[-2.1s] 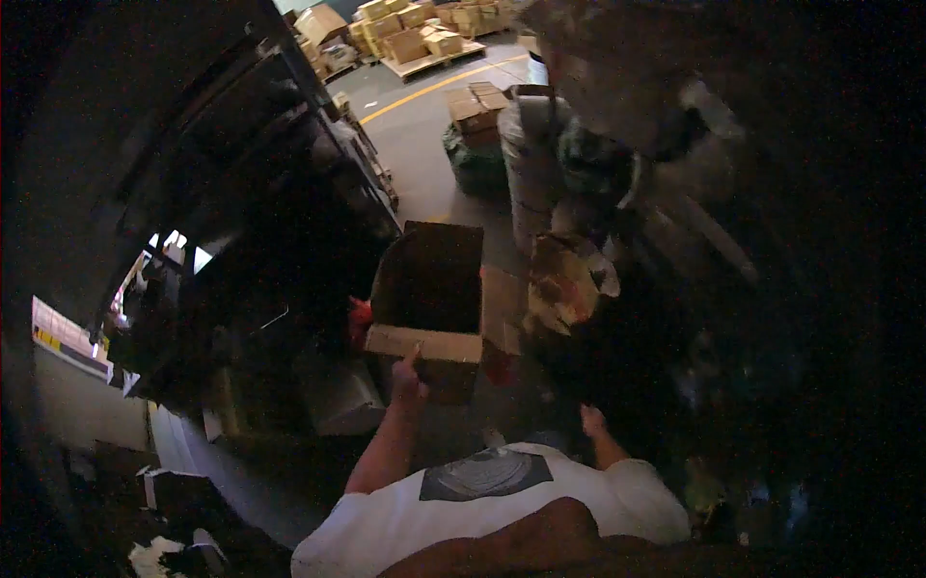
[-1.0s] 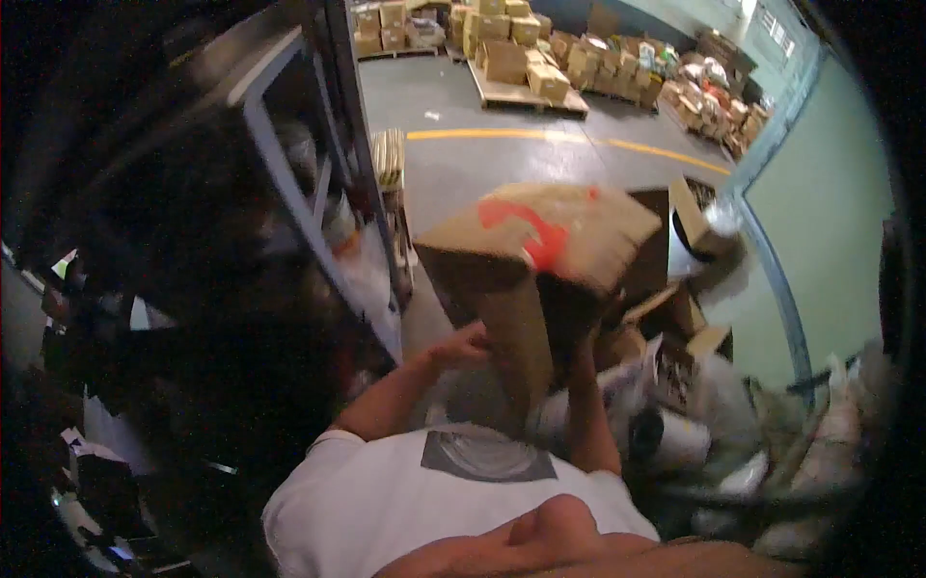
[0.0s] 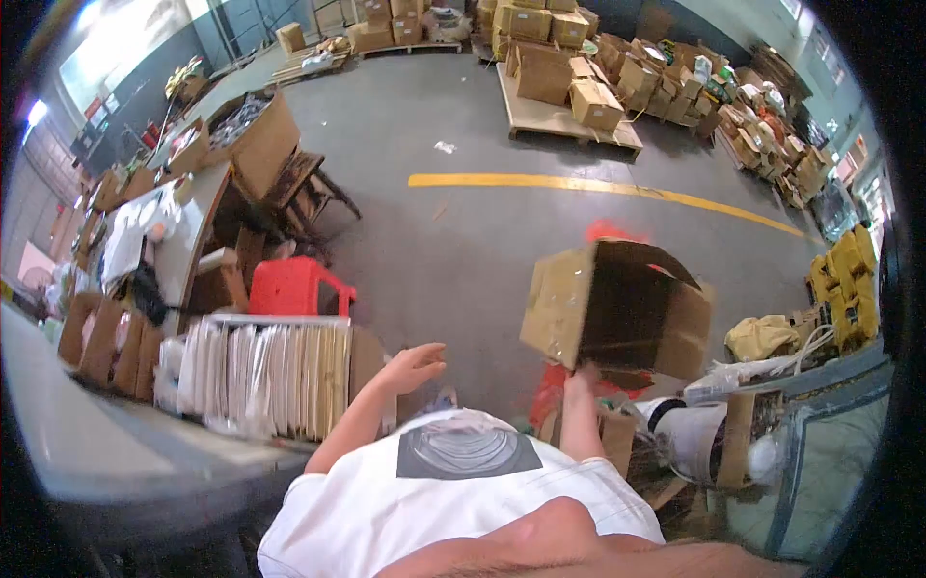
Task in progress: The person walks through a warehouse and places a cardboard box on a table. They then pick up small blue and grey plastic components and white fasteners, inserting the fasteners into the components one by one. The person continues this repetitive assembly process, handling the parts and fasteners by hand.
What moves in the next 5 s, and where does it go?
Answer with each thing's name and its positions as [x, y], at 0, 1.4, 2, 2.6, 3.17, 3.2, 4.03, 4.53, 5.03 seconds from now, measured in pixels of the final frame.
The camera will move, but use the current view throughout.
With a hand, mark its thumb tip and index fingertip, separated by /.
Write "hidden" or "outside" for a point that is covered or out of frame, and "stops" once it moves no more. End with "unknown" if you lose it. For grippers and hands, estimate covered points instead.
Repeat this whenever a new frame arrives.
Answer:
empty cardboard box with red tape: [615, 311] [434, 73] [390, 53] [334, 38] [302, 50] [302, 50] [255, 124] [273, 171] [275, 177]
printed cardboard box holding plastic bag: hidden [251, 139] [251, 139] [251, 139] [248, 139] [250, 141] [301, 124] [327, 85] [293, 90]
left hand: [442, 366]/[444, 347] [403, 66]/[391, 58] [374, 54]/[350, 59] [320, 38]/[307, 38] [276, 104]/[277, 110] [275, 109]/[278, 115] [322, 104]/[324, 106] [330, 83]/[332, 85] [295, 86]/[298, 88]
right hand: [585, 357]/[589, 349] [459, 53]/[457, 45] [410, 34]/[407, 31] [354, 32]/[352, 32] [319, 41]/[319, 44] [318, 42]/[318, 45] [266, 97]/[266, 99] [271, 121]/[271, 127] [281, 84]/[281, 86]

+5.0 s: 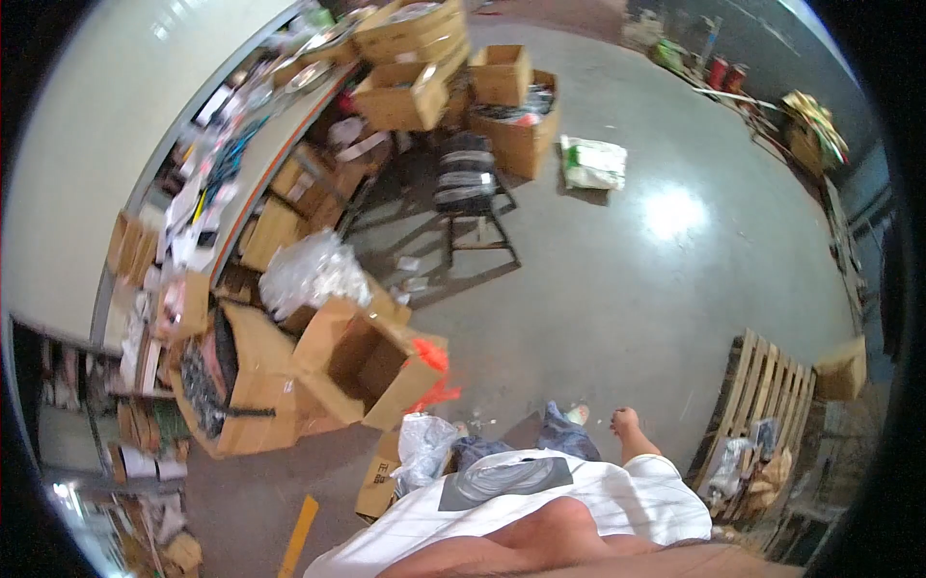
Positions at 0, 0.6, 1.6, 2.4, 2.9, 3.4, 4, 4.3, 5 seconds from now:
printed cardboard box holding plastic bag: [405, 465] [589, 286] [732, 143] [777, 135] [796, 150] [807, 154] [807, 154] [807, 154] hidden
left hand: [384, 474]/[386, 476] [563, 346]/[555, 345] [708, 156]/[709, 159] [759, 137]/[759, 139] [781, 147]/[778, 148] [774, 140]/[770, 139] [797, 175]/[795, 176] [789, 188]/[788, 194] [783, 255]/[781, 259]
right hand: [614, 416]/[611, 414] [690, 395]/[687, 392] [797, 275]/[796, 276] [793, 265]/[791, 266] [822, 216]/[821, 217] [805, 188]/[802, 190] [756, 160]/[754, 165] [714, 131]/[711, 132] [711, 157]/[709, 158]

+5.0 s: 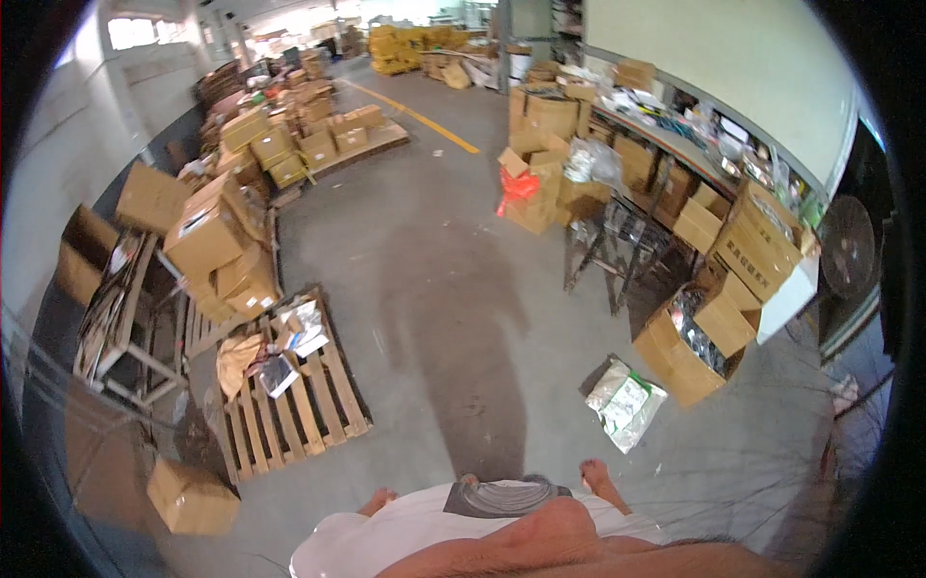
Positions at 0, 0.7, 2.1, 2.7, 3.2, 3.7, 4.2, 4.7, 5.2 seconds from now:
dark stool with padded seat: [625, 238] [625, 238] [624, 235] [624, 230] [626, 231] [625, 234] [625, 238] [623, 261] [644, 254]
small white and gold wrapper: hidden hidden [584, 228] [576, 243] [582, 232] [569, 237] [604, 210] hidden hidden
small white and gold wrapper: hidden hidden [595, 241] [595, 241] [589, 244] [569, 238] [600, 217] hidden hidden
small white and gold wrapper: hidden hidden [574, 228] [574, 228] [574, 228] [569, 229] [602, 213] hidden hidden
left hand: [393, 496]/[392, 495] [457, 327]/[453, 327] [574, 234]/[574, 235] [570, 247]/[571, 245] [585, 245]/[588, 244] [565, 236]/[565, 236] [592, 220]/[594, 220] [567, 169]/[568, 170] [567, 168]/[565, 170]
right hand: [578, 471]/[578, 472] [599, 329]/[600, 332] [620, 229]/[615, 228] [605, 235]/[601, 233] [604, 237]/[600, 234] [609, 242]/[605, 239] [621, 240]/[617, 238] [615, 251]/[615, 252] [635, 239]/[634, 242]

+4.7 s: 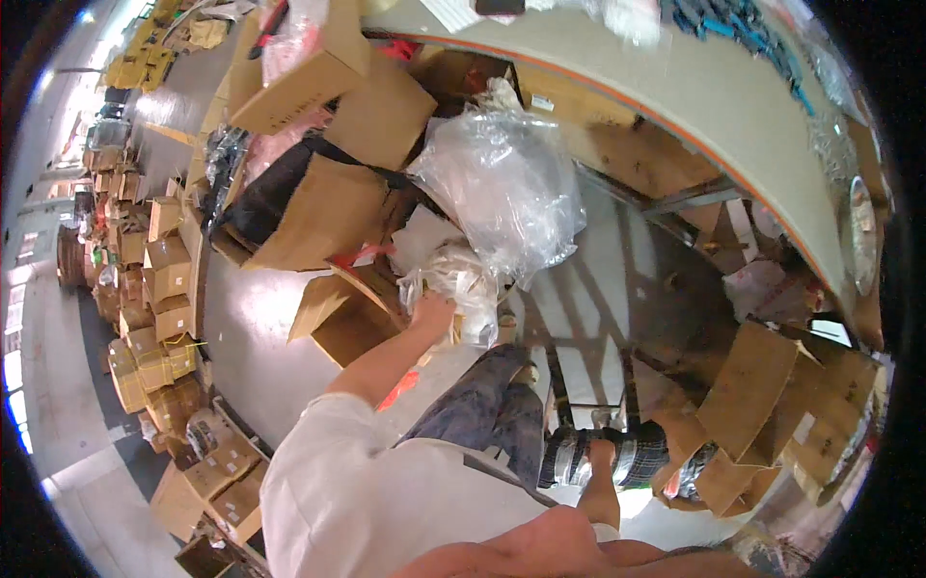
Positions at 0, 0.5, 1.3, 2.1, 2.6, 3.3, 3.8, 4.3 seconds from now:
dark stool with padded seat: [605, 454] [645, 448] hidden hidden hidden hidden hidden hidden
small clear zip bag: hidden hidden [629, 34] [673, 110] [729, 103] [784, 114] [763, 114] [732, 93]
left hand: [441, 310]/[444, 303] [439, 289]/[436, 278] [664, 82]/[647, 51] [679, 139]/[682, 129] [739, 104]/[727, 106] [782, 117]/[768, 101] [764, 136]/[758, 105] [756, 98]/[736, 88]
right hand: [591, 438]/[592, 447] [627, 428]/[625, 432] [740, 164]/[739, 166] [731, 128]/[732, 134] [760, 117]/[754, 114] [793, 133]/[779, 114] [776, 112]/[761, 99] [761, 51]/[759, 46]

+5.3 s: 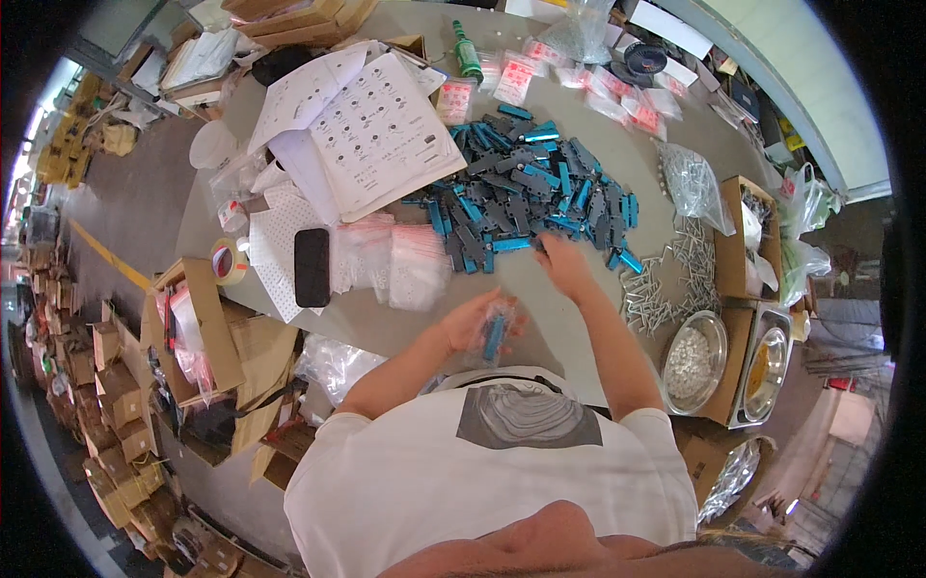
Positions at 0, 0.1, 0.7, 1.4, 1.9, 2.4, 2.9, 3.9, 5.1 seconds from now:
small clear zip bag: [495, 329] [498, 329] [509, 340] [507, 340] [512, 343] [513, 348] [505, 351] [491, 327] [529, 348]
blue and grey plastic component: [493, 337] [495, 337] [503, 349] [499, 356] [507, 360] [508, 360] [505, 360] [487, 335] [518, 354]
blue and grey plastic component: [538, 244] [526, 270] [551, 313] [522, 318] [517, 331] [519, 340] [501, 350] [487, 331] [518, 349]
blue and grey plastic component: hidden hidden hidden hidden hidden hidden hidden [563, 247] [540, 344]
left hand: [495, 286]/[520, 304] [498, 286]/[523, 307] [517, 298]/[538, 327] [513, 297]/[535, 327] [519, 303]/[539, 329] [517, 310]/[538, 333] [508, 293]/[541, 328] [487, 301]/[521, 310] [536, 307]/[558, 340]
right hand: [532, 263]/[535, 250] [525, 286]/[524, 274] [548, 323]/[539, 309] [539, 307]/[540, 303] [532, 319]/[534, 316] [534, 321]/[535, 317] [523, 341]/[518, 329] [554, 249]/[561, 239] [561, 325]/[552, 316]

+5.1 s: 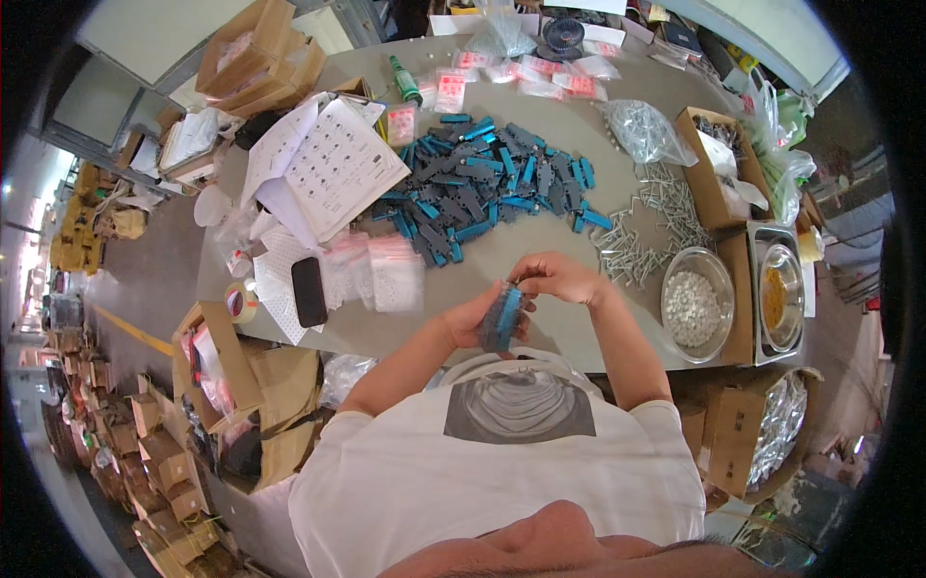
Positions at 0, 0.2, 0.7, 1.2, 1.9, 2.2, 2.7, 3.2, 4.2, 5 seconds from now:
small clear zip bag: [499, 318] [505, 321] [512, 321] [503, 333] [515, 331] [517, 329] [520, 325] [527, 331] [580, 340] [553, 336]
blue and grey plastic component: [492, 327] [500, 328] [510, 327] [501, 339] [513, 335] [514, 334] [514, 329] [522, 336] hidden [548, 342]
blue and grey plastic component: [491, 322] [498, 324] [506, 321] [498, 333] [510, 331] [511, 330] [512, 326] [521, 334] hidden [548, 341]
blue and grey plastic component: [508, 311] [511, 319] [516, 319] [509, 332] [524, 330] [524, 328] [521, 329] [527, 336] hidden [553, 341]
metal hex key: hidden hidden hidden [609, 257] [534, 292] [527, 314] [527, 320] [532, 327] hidden hidden
left hand: [495, 277]/[532, 308] [499, 275]/[537, 307] [523, 331]/[527, 299] [518, 344]/[514, 314] [530, 345]/[534, 316] [531, 345]/[536, 316] [532, 342]/[533, 313] [539, 351]/[542, 321] [573, 340]/[571, 333] [535, 323]/[537, 323]
right hand: [523, 288]/[514, 282] [529, 294]/[515, 290] [544, 257]/[539, 252] [608, 267]/[609, 257] [545, 274]/[545, 275] [531, 302]/[536, 302] [534, 335]/[534, 324] [546, 340]/[546, 329] [586, 347]/[593, 339] [615, 318]/[616, 313]

